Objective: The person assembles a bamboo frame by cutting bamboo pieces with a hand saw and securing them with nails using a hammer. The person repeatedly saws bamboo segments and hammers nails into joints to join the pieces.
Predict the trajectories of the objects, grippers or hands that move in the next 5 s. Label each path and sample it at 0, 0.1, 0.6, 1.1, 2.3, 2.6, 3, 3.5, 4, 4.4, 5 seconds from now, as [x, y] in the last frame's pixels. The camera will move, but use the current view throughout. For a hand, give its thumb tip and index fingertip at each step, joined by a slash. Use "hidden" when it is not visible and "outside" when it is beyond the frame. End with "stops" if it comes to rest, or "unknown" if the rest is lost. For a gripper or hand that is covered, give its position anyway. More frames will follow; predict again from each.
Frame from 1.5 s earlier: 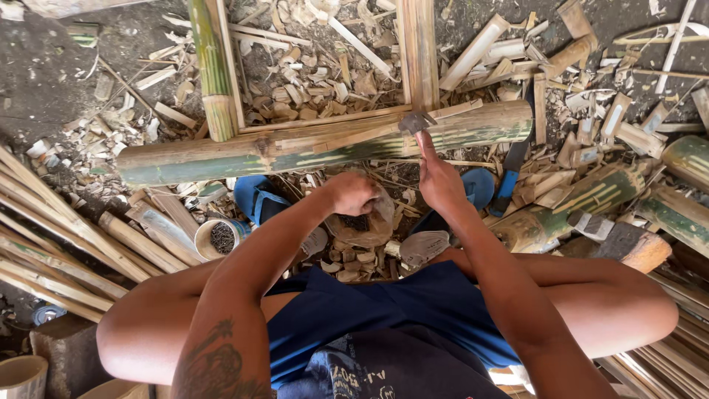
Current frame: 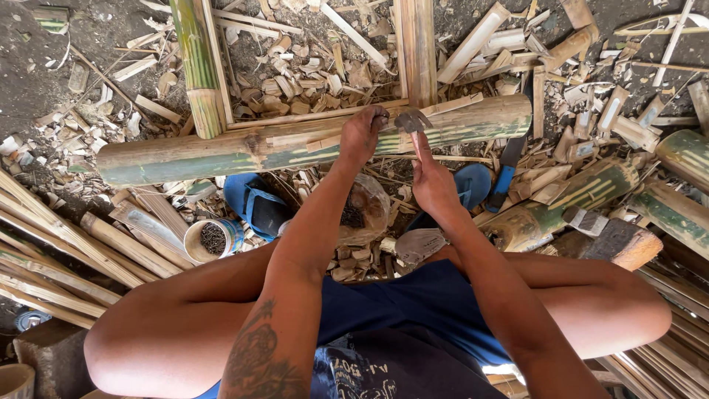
claw hammer: [419, 140] [417, 138] [418, 122] [412, 123] [363, 114] [362, 116] [357, 115] [335, 137] [338, 128] [357, 109] outside
thin bamboo strip: [393, 123] [393, 124] [396, 123] [393, 118] [387, 118] [387, 120] [387, 119] [380, 120] [383, 118] [400, 111] [365, 96]
left hand: [381, 118]/[383, 114] [382, 119]/[383, 115] [385, 121]/[385, 120] [384, 118]/[386, 112] [328, 142]/[334, 142] [314, 128]/[315, 127] [318, 132]/[316, 128] [313, 135]/[315, 129] [313, 136]/[316, 130] [336, 133]/[332, 114] [378, 77]/[377, 80]
right hand: [417, 164]/[426, 127] [420, 163]/[430, 123] [416, 152]/[424, 113] [418, 149]/[418, 115] [355, 133]/[364, 124] [356, 132]/[365, 122] [359, 132]/[362, 109] [349, 160]/[336, 122] [344, 157]/[336, 121] [355, 128]/[357, 110] outside

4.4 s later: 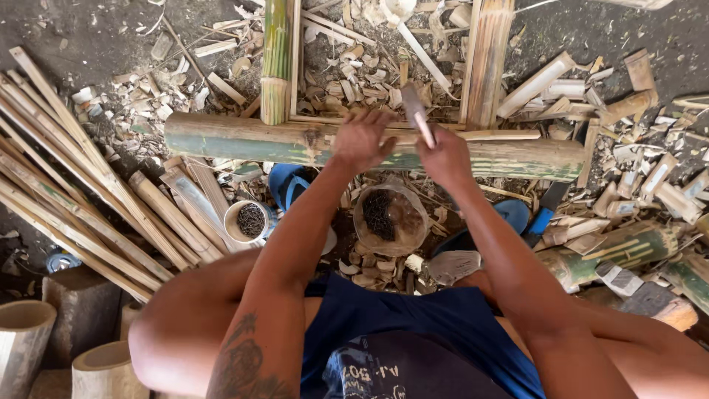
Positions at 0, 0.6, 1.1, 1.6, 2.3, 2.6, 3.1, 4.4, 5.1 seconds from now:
claw hammer: [422, 124] outside [572, 157] [658, 218] hidden hidden hidden hidden outside
thin bamboo strip: [456, 135] [423, 115] [515, 127] [636, 131] hidden hidden hidden hidden outside
hand saw with yellow handle: hidden outside [590, 135] [665, 196] [640, 182] [640, 182] [640, 182] hidden hidden
left hand: [394, 143]/[394, 125] [442, 100]/[439, 103] [506, 127]/[492, 128] [636, 133]/[619, 122] unknown
right hand: [417, 141]/[421, 125] outside [577, 175]/[585, 152] [644, 226]/[643, 225] unknown

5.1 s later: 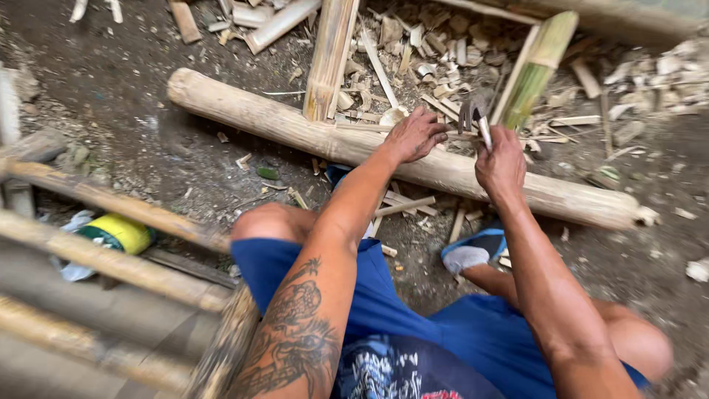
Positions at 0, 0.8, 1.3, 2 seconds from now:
claw hammer: [484, 131] [483, 124] [525, 132] [527, 81]
thin bamboo strip: [427, 133] [414, 135] [418, 127] [411, 129]
left hand: [446, 138]/[449, 128] [424, 137]/[424, 133] [425, 128]/[427, 122] [425, 132]/[418, 129]
right hand: [485, 145]/[489, 133] [475, 134]/[478, 131] [524, 132]/[528, 137] [522, 94]/[522, 107]

